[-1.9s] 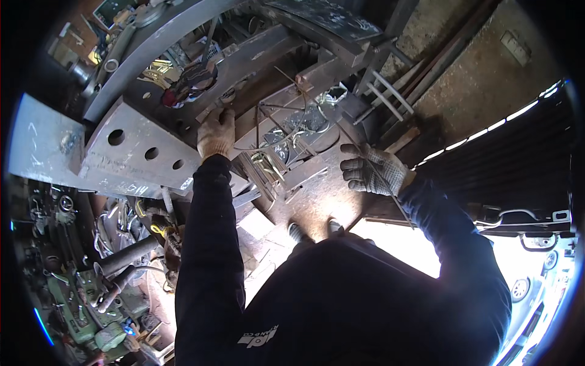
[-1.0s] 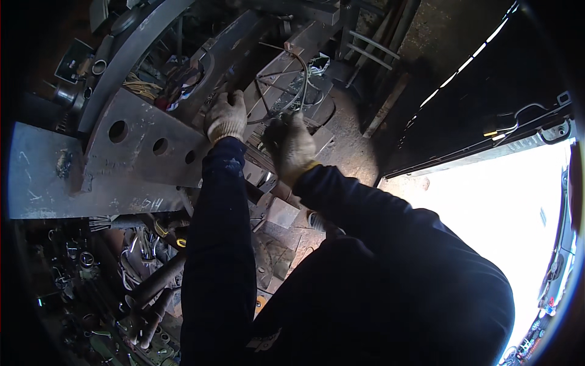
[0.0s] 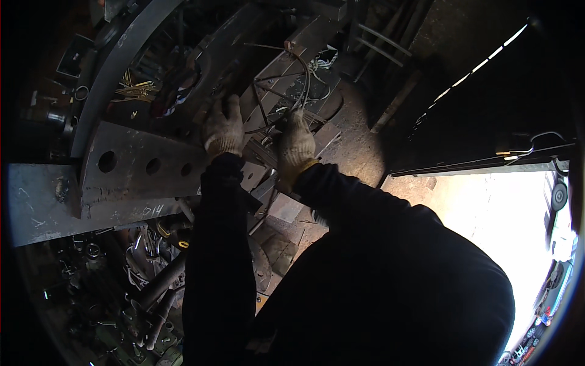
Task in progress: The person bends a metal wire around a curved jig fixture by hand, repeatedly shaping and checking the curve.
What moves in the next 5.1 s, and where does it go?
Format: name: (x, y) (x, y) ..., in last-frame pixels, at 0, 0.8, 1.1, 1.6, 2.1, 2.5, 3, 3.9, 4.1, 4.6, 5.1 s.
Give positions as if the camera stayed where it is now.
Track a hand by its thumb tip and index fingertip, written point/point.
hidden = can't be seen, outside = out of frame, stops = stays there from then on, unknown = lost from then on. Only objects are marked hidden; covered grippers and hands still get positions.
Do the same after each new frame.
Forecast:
thin curved metal wire: (307, 84) (306, 76) (301, 68) (301, 63) (294, 59) (292, 57) (289, 56) (288, 60) (315, 61) (379, 81) (348, 92)
left hand: (233, 96)/(224, 98) (235, 99)/(223, 103) (237, 105)/(224, 104) (235, 101)/(227, 105) (233, 101)/(224, 105) (231, 102)/(223, 107) (230, 103)/(222, 107) (235, 114)/(219, 102) (294, 145)/(283, 117) (270, 198)/(274, 174) (367, 138)/(339, 107)
right hand: (301, 112)/(284, 107) (291, 120)/(284, 108) (306, 87)/(285, 101) (298, 101)/(275, 106) (306, 85)/(282, 101) (307, 85)/(283, 93) (308, 75)/(283, 88) (301, 87)/(292, 95) (316, 97)/(301, 99) (388, 104)/(393, 69) (346, 93)/(338, 104)

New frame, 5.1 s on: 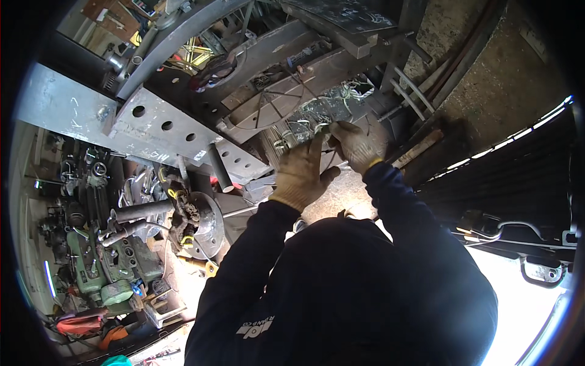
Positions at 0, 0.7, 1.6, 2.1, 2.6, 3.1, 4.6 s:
thin curved metal wire: (329, 124) (325, 132) (320, 127) (313, 121) (305, 110) (300, 107) (303, 100)
left hand: (332, 167)/(319, 133) (320, 157)/(314, 149) (315, 149)/(311, 143) (305, 150)/(305, 141) (294, 146)/(295, 137) (285, 140)/(288, 123) (290, 129)/(292, 112)
right hand: (332, 124)/(326, 132) (328, 113)/(317, 121) (325, 106)/(314, 116) (322, 85)/(293, 96) (321, 84)/(296, 93) (327, 89)/(299, 97) (310, 98)/(294, 97)

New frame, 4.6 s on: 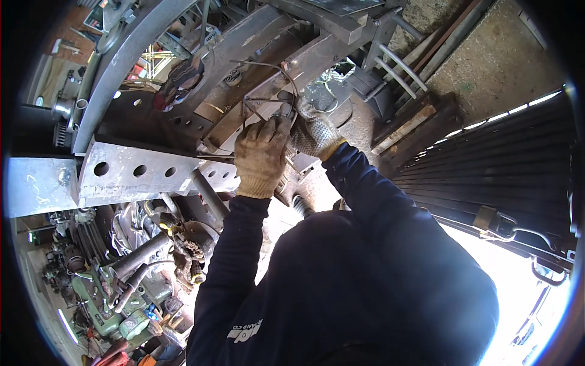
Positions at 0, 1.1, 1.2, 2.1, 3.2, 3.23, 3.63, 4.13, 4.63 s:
thin curved metal wire: (296, 102) (294, 97) (297, 100) (294, 98) (221, 22) (217, 27) (178, 99) (159, 137) (234, 125)
left hand: (285, 139)/(285, 119) (276, 138)/(276, 125) (285, 137)/(284, 124) (285, 133)/(283, 119) (144, 192)/(193, 146) (153, 200)/(197, 155) (203, 257)/(188, 219) (181, 246)/(193, 225) (225, 212)/(225, 196)
right hand: (302, 97)/(282, 98) (294, 102)/(281, 103) (301, 98)/(284, 102) (299, 97)/(283, 101) (366, 73)/(339, 84) (367, 74)/(337, 86) (368, 88)/(314, 115) (298, 124)/(280, 130) (327, 132)/(314, 132)

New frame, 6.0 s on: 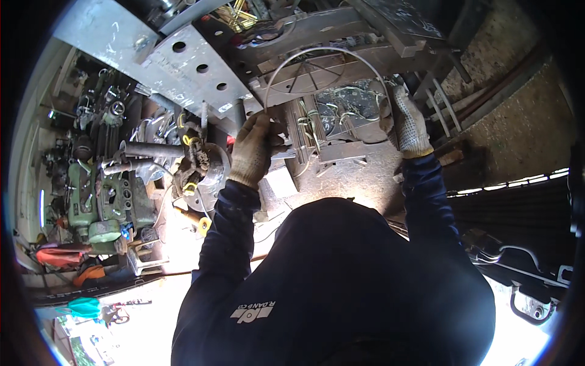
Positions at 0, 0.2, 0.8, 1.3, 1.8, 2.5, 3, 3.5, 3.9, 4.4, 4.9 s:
thin curved metal wire: (324, 48) (315, 70) (297, 134) (289, 160) (234, 131) (226, 107) (223, 102) (229, 102) (228, 115) (267, 149) (278, 178)
left hand: (264, 115)/(275, 111) (272, 131)/(273, 122) (227, 147)/(240, 134) (199, 137)/(225, 128) (156, 135)/(178, 124) (163, 98)/(184, 95) (165, 92)/(182, 96) (173, 93)/(181, 93) (151, 104)/(167, 95) (151, 135)/(179, 104) (179, 166)/(200, 148)
right hand: (404, 87)/(382, 87) (382, 98)/(369, 96) (367, 86)/(347, 94) (328, 57)/(324, 52) (263, 35)/(252, 46) (250, 28)/(249, 30) (237, 41)/(240, 36) (251, 30)/(246, 37) (265, 9)/(237, 26) (321, 24)/(285, 35) (295, 65)/(279, 71)

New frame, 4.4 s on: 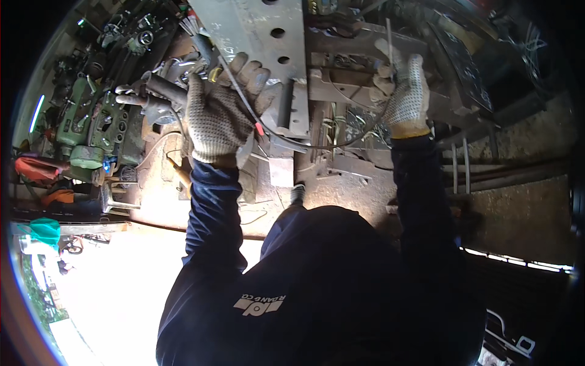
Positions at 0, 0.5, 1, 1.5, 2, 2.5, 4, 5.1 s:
thin curved metal wire: (315, 147) (314, 179) (214, 190) (157, 168) (171, 162) (186, 155) (192, 153) (192, 153)
left hand: (193, 78)/(242, 58) (212, 126)/(243, 116) (170, 206)/(181, 200) (145, 228)/(151, 215) (171, 216)/(175, 208) (185, 188)/(186, 179) (184, 177)/(186, 176) (189, 304)/(191, 304)
right hand: (420, 58)/(380, 47) (384, 82)/(360, 77) (234, 135)/(233, 130) (176, 170)/(171, 166) (186, 182)/(182, 165) (213, 177)/(211, 168) (264, 189)/(269, 182) (167, 227)/(175, 228)

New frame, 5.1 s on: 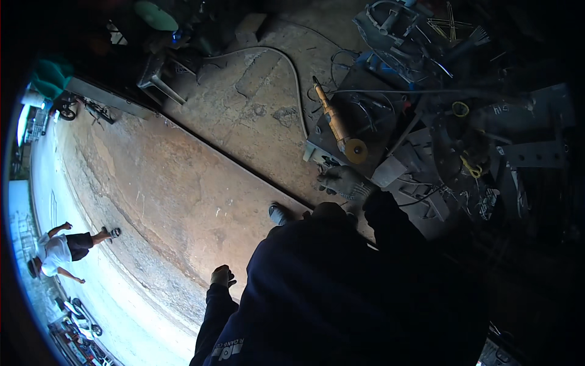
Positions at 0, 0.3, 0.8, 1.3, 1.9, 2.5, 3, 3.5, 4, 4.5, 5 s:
metal-handled hammer: hidden hidden (378, 62) (378, 62) (378, 62) (378, 62) (378, 62) (378, 62) (378, 62) (377, 69) (381, 44)
left hand: (228, 263)/(230, 263) (190, 211)/(191, 209) (184, 178)/(187, 178) (199, 71)/(199, 74) (289, 2)/(292, 5) (377, 48)/(375, 49) (409, 106)/(406, 110) (409, 110)/(404, 113) (371, 64)/(372, 65) (368, 65)/(372, 71) (374, 41)/(376, 45)
right hand: (323, 179)/(325, 185) (300, 165)/(307, 173) (264, 76)/(269, 80) (311, 56)/(313, 65) (354, 24)/(349, 29) (345, 13)/(345, 21) (346, 9)/(337, 22) (330, 10)/(320, 20) (326, 31)/(315, 35) (334, 47)/(323, 49) (355, 28)/(349, 35)

